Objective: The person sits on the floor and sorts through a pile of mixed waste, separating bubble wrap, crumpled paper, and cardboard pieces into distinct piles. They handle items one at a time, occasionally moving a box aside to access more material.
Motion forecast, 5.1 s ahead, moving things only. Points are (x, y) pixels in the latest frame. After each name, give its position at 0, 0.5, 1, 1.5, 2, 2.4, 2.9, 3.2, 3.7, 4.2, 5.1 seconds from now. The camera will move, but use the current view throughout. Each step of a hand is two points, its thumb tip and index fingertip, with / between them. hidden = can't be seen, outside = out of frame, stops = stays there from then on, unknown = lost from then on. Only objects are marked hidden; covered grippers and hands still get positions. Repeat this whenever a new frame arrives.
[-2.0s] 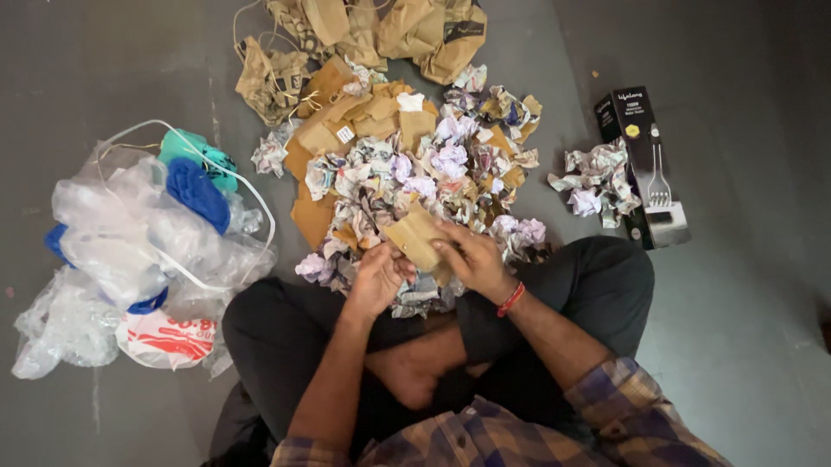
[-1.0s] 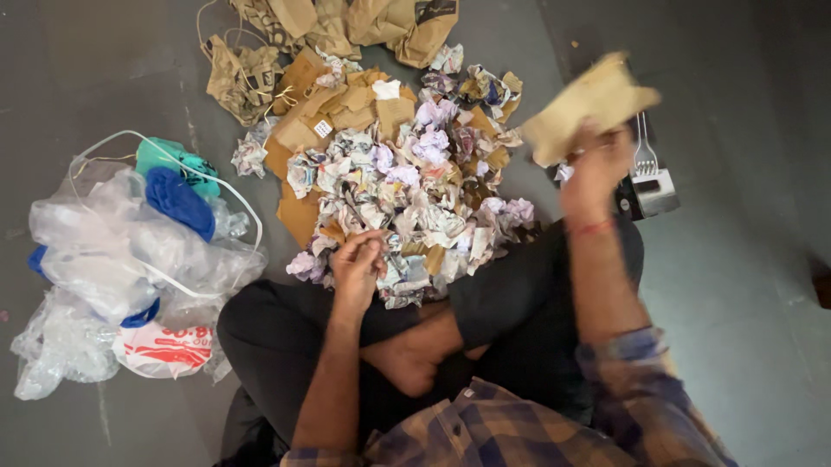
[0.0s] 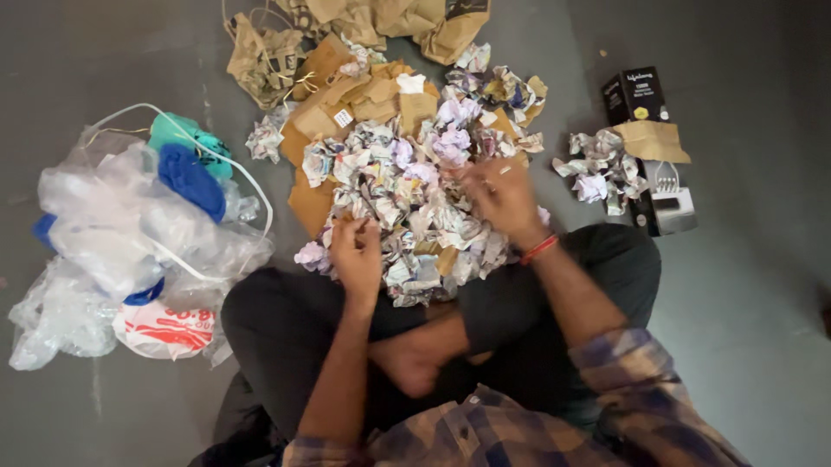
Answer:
large crumpled newspaper ball: (417, 270) (416, 264) (410, 245) (426, 240) (443, 231) (418, 230) (444, 233) (448, 230) (451, 232) (601, 101) (600, 114)
left hand: (374, 225)/(364, 223) (404, 250)/(402, 236) (398, 245)/(397, 232) (409, 249)/(407, 227) (422, 262)/(406, 216) (415, 221)/(405, 207) (431, 223)/(418, 190) (431, 214)/(444, 215) (422, 200)/(460, 205) (406, 233)/(402, 209) (377, 210)/(360, 194)
right hand: (468, 184)/(469, 177) (432, 251)/(426, 223) (437, 250)/(417, 234) (440, 232)/(443, 203) (455, 218)/(460, 194) (430, 255)/(423, 226) (451, 234)/(446, 225) (460, 240)/(441, 223) (440, 248)/(431, 225) (590, 101)/(604, 93) (534, 159)/(530, 140)

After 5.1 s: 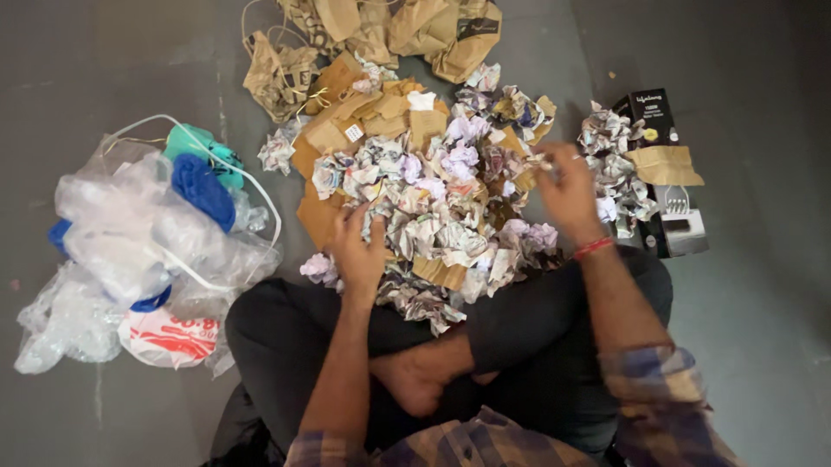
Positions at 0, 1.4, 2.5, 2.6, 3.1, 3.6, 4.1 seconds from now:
small crumpled paper scrap: hidden (432, 242) (445, 242) (445, 243) (437, 251) (431, 252) (572, 181)
left hand: (382, 220)/(365, 204) (444, 253)/(440, 232) (441, 253)/(434, 227) (433, 251)/(431, 229) (438, 259)/(441, 249) (422, 245)/(436, 254) (426, 247)/(435, 234)
right hand: (538, 171)/(534, 152) (445, 239)/(431, 227) (447, 238)/(441, 233) (444, 241)/(436, 234) (441, 252)/(434, 239) (443, 253)/(424, 240) (576, 180)/(570, 172)

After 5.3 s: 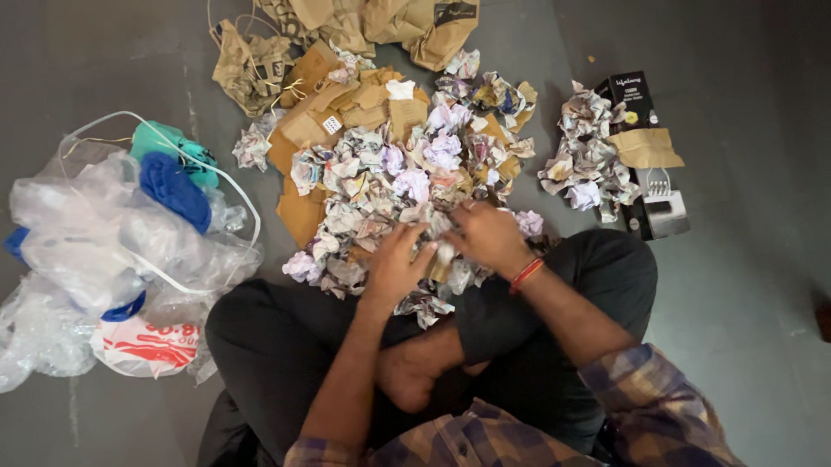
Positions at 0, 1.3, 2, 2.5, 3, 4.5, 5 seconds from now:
crumpled newspaper ball: (438, 230) (440, 229) (409, 250) (435, 241) (409, 240) (591, 165) (597, 167)
small corrugated cardboard strip: (439, 269) (439, 269) (439, 269) (439, 269) (439, 269) (439, 269) (419, 263)
left hand: (432, 248)/(424, 227) (441, 254)/(418, 209) (408, 242)/(410, 231) (444, 257)/(407, 208) (400, 233)/(414, 234) (374, 224)/(375, 219) (409, 249)/(408, 240)
right hand: (446, 237)/(458, 220) (441, 229)/(430, 214) (420, 284)/(407, 235) (443, 251)/(430, 230) (421, 276)/(410, 226) (561, 182)/(577, 160) (431, 274)/(434, 251)

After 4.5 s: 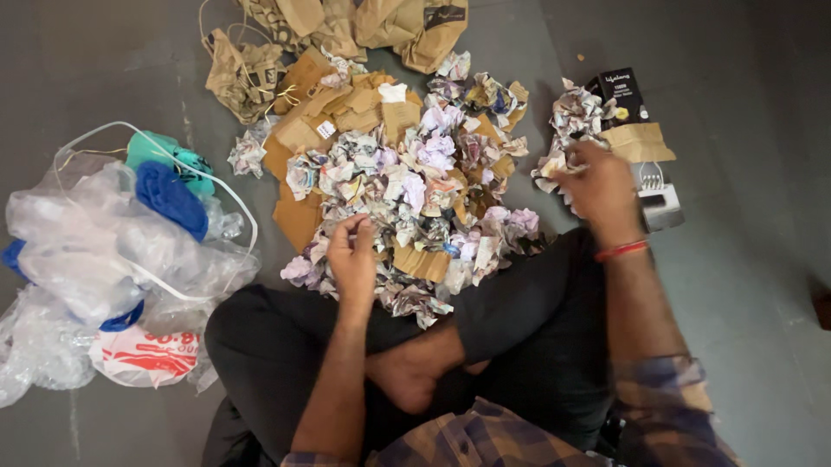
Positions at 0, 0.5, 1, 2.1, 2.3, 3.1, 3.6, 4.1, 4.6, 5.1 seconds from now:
small corrugated cardboard strip: (421, 262) (415, 261) (403, 237) (645, 144) (637, 149) stops
pointed brown cardboard piece: (296, 218) (296, 218) (296, 218) (296, 218) (296, 218) (303, 212) (287, 219) (413, 214) (401, 224) (426, 202)
left hand: (369, 225)/(370, 220) (405, 248)/(403, 240) (369, 233)/(397, 227) (384, 234)/(383, 225) (351, 227)/(350, 222) (316, 225)/(283, 215) (288, 225)/(274, 221) (415, 251)/(418, 245) (382, 233)/(379, 212) (387, 232)/(377, 215)
right hand: (554, 176)/(569, 154) (428, 273)/(430, 250) (440, 232)/(431, 220) (635, 178)/(644, 169) (669, 152)/(677, 142) (566, 150)/(572, 140) (565, 148)/(571, 139) (452, 226)/(449, 207) (454, 238)/(438, 230) (449, 225)/(448, 211)

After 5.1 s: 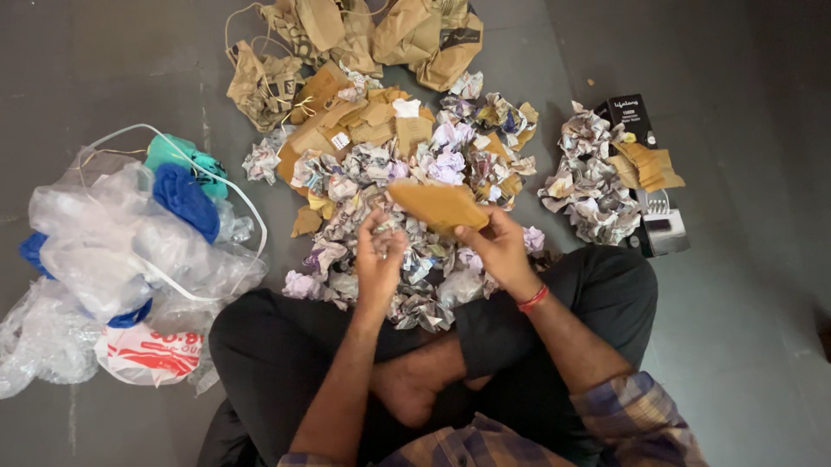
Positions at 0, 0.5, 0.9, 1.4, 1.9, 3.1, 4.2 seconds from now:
pointed brown cardboard piece: (439, 208) (418, 223) (419, 231) (428, 222) (695, 117) (640, 156) (640, 156)
creased brown cardboard piece: (309, 139) (309, 139) (309, 139) (309, 139) (309, 139) (310, 149) (439, 216)
left hand: (398, 237)/(389, 220) (391, 234)/(390, 223) (377, 231)/(385, 224) (404, 238)/(394, 223) (390, 234)/(387, 226) (304, 176)/(296, 179) (421, 251)/(426, 240)
right hand: (459, 232)/(459, 218) (441, 244)/(450, 209) (467, 241)/(446, 228) (457, 226)/(464, 197) (688, 155)/(691, 157) (585, 165)/(611, 148) (510, 213)/(473, 192)

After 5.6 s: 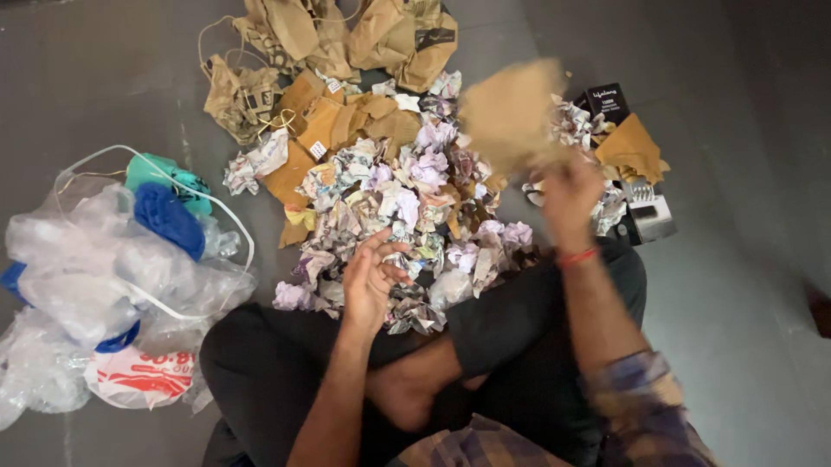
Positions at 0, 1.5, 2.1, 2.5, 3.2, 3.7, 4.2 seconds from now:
creased brown cardboard piece: (514, 114) (635, 152) stops
torn cardboard piece with white label: (319, 131) (319, 131) (311, 107) (420, 205) (416, 238) (543, 98) (667, 147)
left hand: (365, 250)/(388, 233) (304, 166)/(303, 168) (312, 121)/(308, 118) (388, 238)/(390, 233) (385, 258)/(388, 242) (383, 247)/(386, 235) (377, 245)/(380, 237)
right hand: (560, 160)/(548, 152) (577, 146)/(611, 129) (549, 148)/(574, 127) (448, 220)/(455, 183) (442, 223)/(424, 223) (547, 157)/(543, 160) (638, 161)/(639, 158)

